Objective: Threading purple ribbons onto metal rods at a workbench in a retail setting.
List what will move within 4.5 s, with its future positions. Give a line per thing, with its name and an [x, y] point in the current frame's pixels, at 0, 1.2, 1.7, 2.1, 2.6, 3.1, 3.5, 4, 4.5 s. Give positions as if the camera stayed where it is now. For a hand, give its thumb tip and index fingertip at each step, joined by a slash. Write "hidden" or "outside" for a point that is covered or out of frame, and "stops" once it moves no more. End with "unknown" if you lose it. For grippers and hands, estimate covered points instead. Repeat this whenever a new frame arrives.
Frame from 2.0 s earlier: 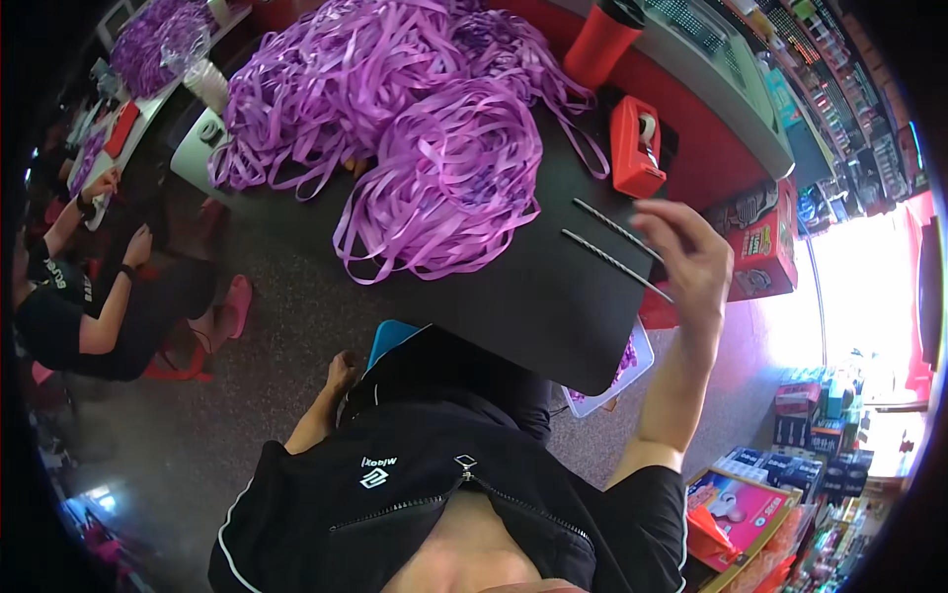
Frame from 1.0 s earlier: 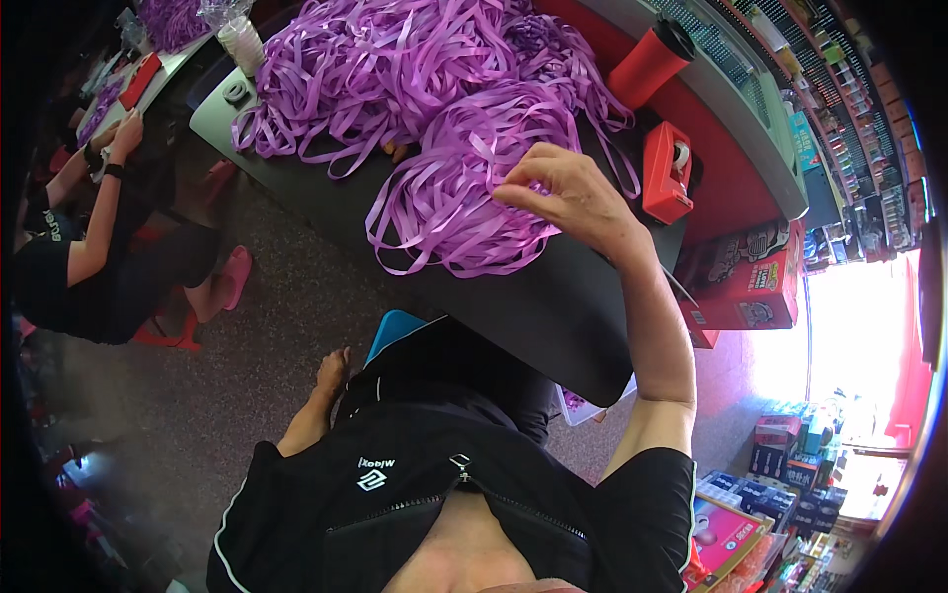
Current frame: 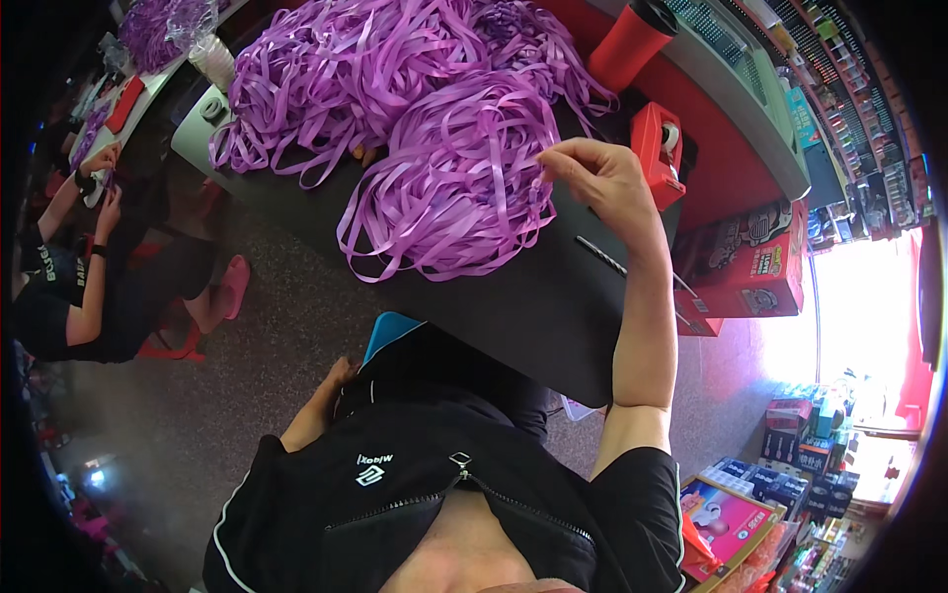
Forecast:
purple ribbon: [536, 181] [723, 189] [729, 335] [733, 382] [723, 439] [661, 438] [706, 381] [699, 324] [668, 269]
purple ribbon: hidden hidden [577, 289] [596, 307] [598, 276] hidden hidden hidden hidden
left hand: [360, 365]/[357, 365] [346, 359]/[344, 358] [545, 301]/[568, 275] [556, 301]/[561, 297] [534, 183]/[541, 176] [628, 231]/[657, 212] [703, 395]/[701, 383] [713, 332]/[703, 320] [684, 258]/[683, 251]
right hand: [549, 163]/[542, 162] [849, 233]/[858, 213] [830, 358]/[840, 335] [840, 429]/[846, 407] [791, 472]/[794, 458] [694, 405]/[687, 410] [705, 386]/[708, 375] [704, 360]/[702, 349] [664, 287]/[659, 282]

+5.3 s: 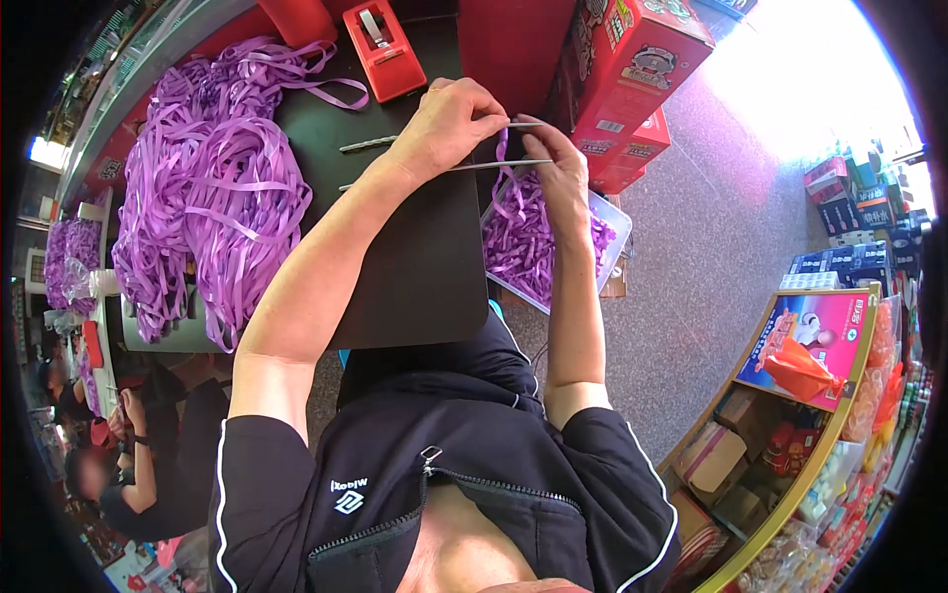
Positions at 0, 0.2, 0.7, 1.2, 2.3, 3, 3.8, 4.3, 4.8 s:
purple ribbon: [502, 150] [504, 151] [507, 163] [504, 180] [511, 195] [518, 192] [526, 272] [547, 118] [570, 118]
right hand: [529, 138]/[523, 126] [509, 144]/[504, 136] [497, 196]/[502, 192] [505, 230]/[508, 226] [509, 306]/[511, 296] [512, 336]/[511, 327] [529, 418]/[531, 403] [584, 89]/[552, 47] [653, 15]/[632, 19]

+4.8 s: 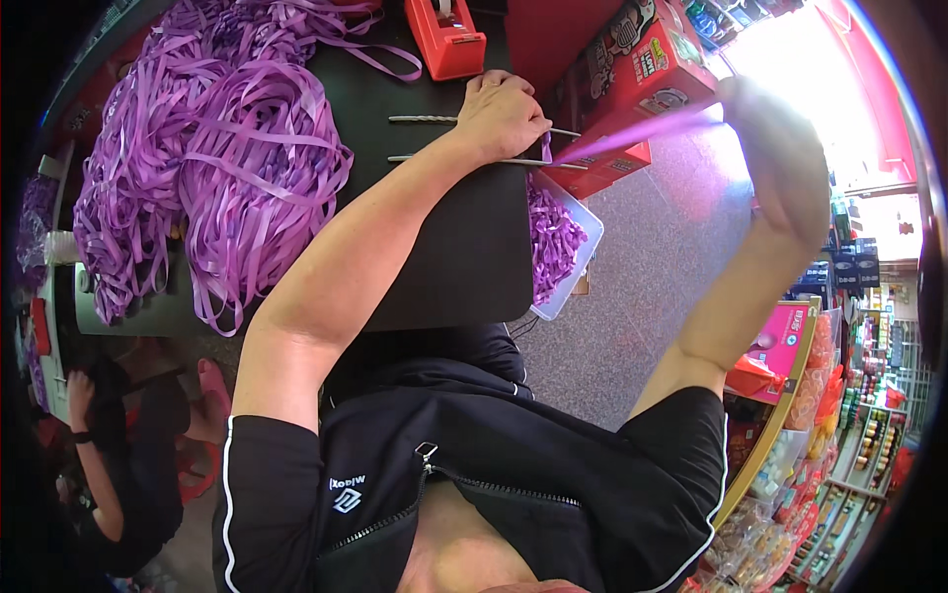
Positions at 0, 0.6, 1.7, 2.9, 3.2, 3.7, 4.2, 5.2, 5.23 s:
purple ribbon: [622, 136] [561, 255] [560, 94] [525, 173] [544, 195] [564, 185] [564, 192] [548, 117] [547, 117]
left hand: [541, 125]/[532, 122] [537, 119]/[529, 115] [535, 124]/[525, 123] [520, 129]/[528, 120] stops
right hand: [740, 100]/[720, 94] [584, 403]/[583, 387] outside [517, 262]/[516, 249] [553, 297]/[553, 276] [590, 239]/[594, 228] [581, 254]/[593, 242] [591, 55]/[569, 44] [588, 58]/[566, 49]

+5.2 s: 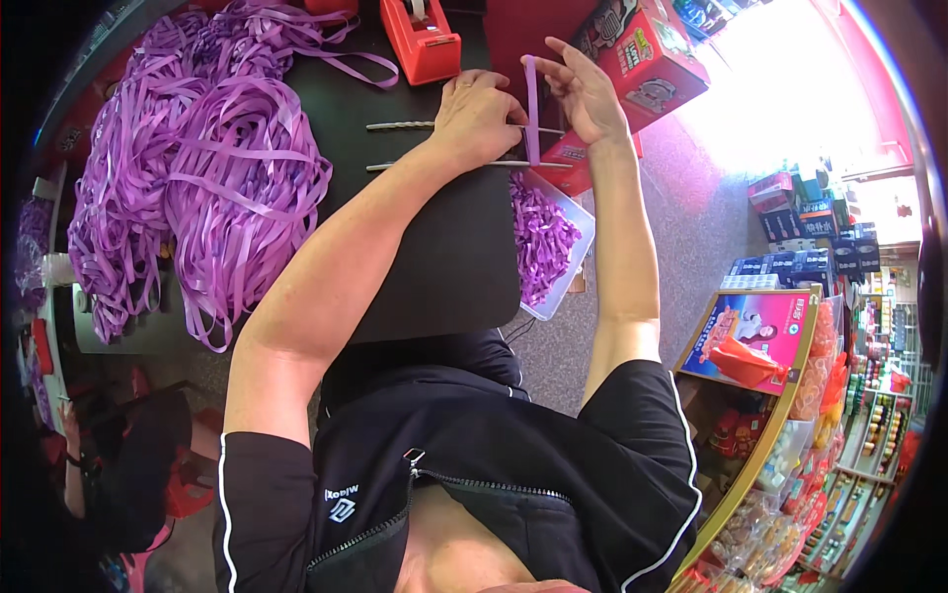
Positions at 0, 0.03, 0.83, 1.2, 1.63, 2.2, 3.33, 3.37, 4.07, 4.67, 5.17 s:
purple ribbon: [532, 116] [531, 116] [528, 146] [525, 148] [529, 146] [527, 146] [532, 158] [532, 158] [521, 157] [525, 150] [527, 146]
piece of clear tape: hidden hidden hidden hidden hidden hidden hidden hidden [453, 36] [461, 31] [532, 126]
left hand: [510, 131]/[517, 119] [510, 132]/[518, 120] [507, 129]/[519, 119] [506, 129]/[516, 118] [510, 126]/[521, 111] [535, 113]/[539, 132] [514, 98]/[546, 101] [515, 98]/[545, 103] [516, 97]/[553, 92] [511, 96]/[552, 95] [522, 109]/[529, 107]
right hand: [573, 50]/[550, 40] [570, 53]/[548, 45] [542, 135]/[534, 120] [545, 198]/[547, 178] [559, 178]/[546, 165] [580, 154]/[558, 150] [451, 8]/[456, 19] [452, 7]/[458, 18] [466, 38]/[469, 51] [466, 46]/[466, 49] [548, 121]/[546, 128]

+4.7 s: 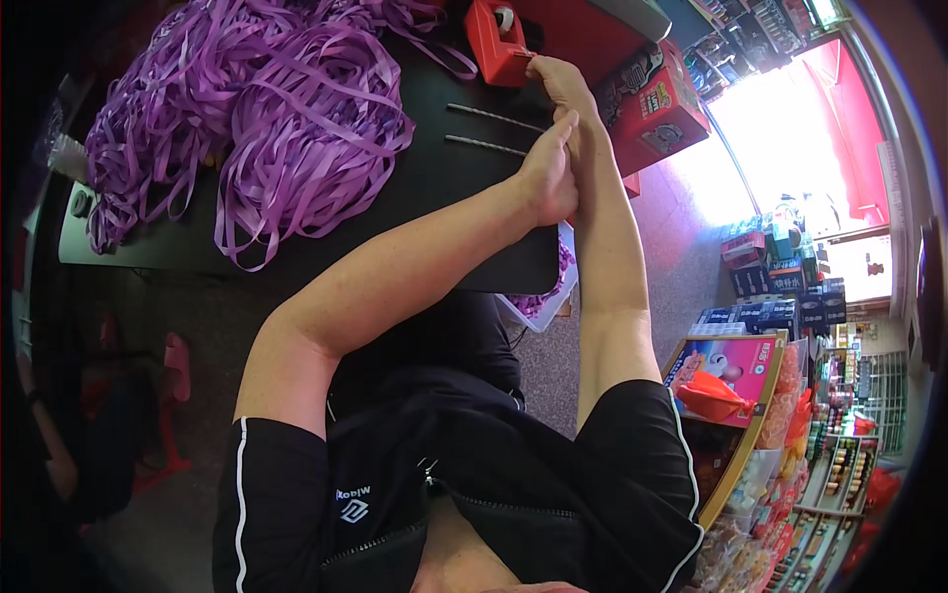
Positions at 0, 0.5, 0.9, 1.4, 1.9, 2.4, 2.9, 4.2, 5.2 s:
piece of clear tape: [523, 55] [582, 138] [584, 148] [592, 153] [595, 149] [595, 158] [600, 160] [564, 145] hidden
left hand: [574, 111]/[600, 118] [579, 123]/[571, 128] [587, 132]/[586, 133] [583, 145]/[580, 148] [588, 140]/[587, 143] [594, 147]/[590, 150] [593, 147]/[591, 153] [576, 131]/[574, 133] [573, 127]/[579, 132]
right hand: [525, 69]/[522, 72] [597, 136]/[591, 143] [593, 147]/[591, 144] [607, 146]/[587, 159] [607, 162]/[591, 159] [601, 169]/[592, 161] [649, 169]/[629, 154] [570, 153]/[574, 158] [595, 134]/[594, 140]

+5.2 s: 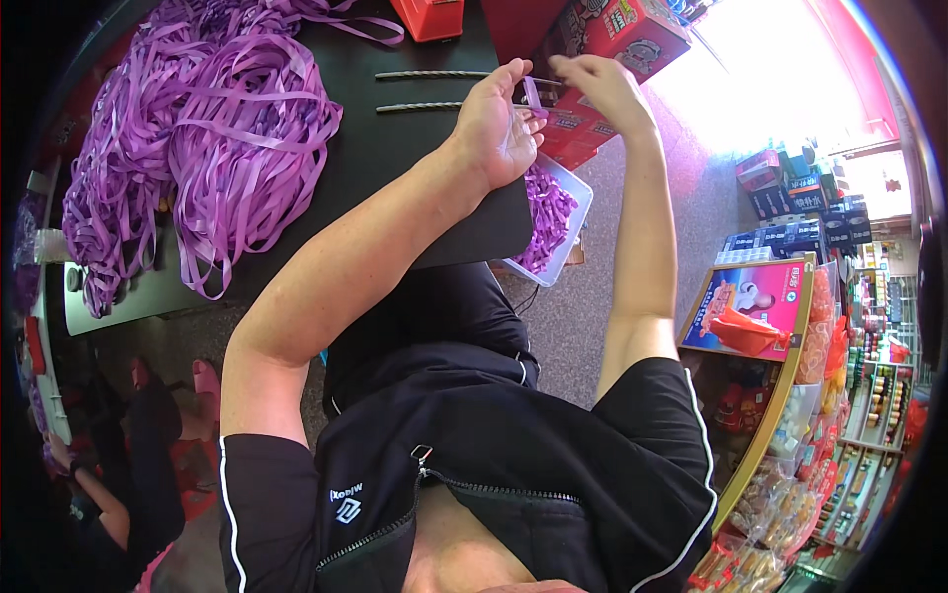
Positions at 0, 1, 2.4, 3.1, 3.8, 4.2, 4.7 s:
left hand: [520, 61]/[537, 66] [514, 60]/[533, 70] [501, 48]/[520, 81] stops
right hand: [559, 65]/[562, 73] [540, 96]/[520, 96] [528, 103]/[512, 108] [535, 99]/[523, 101] [549, 85]/[532, 91] [553, 77]/[532, 100] [532, 96]/[547, 99]

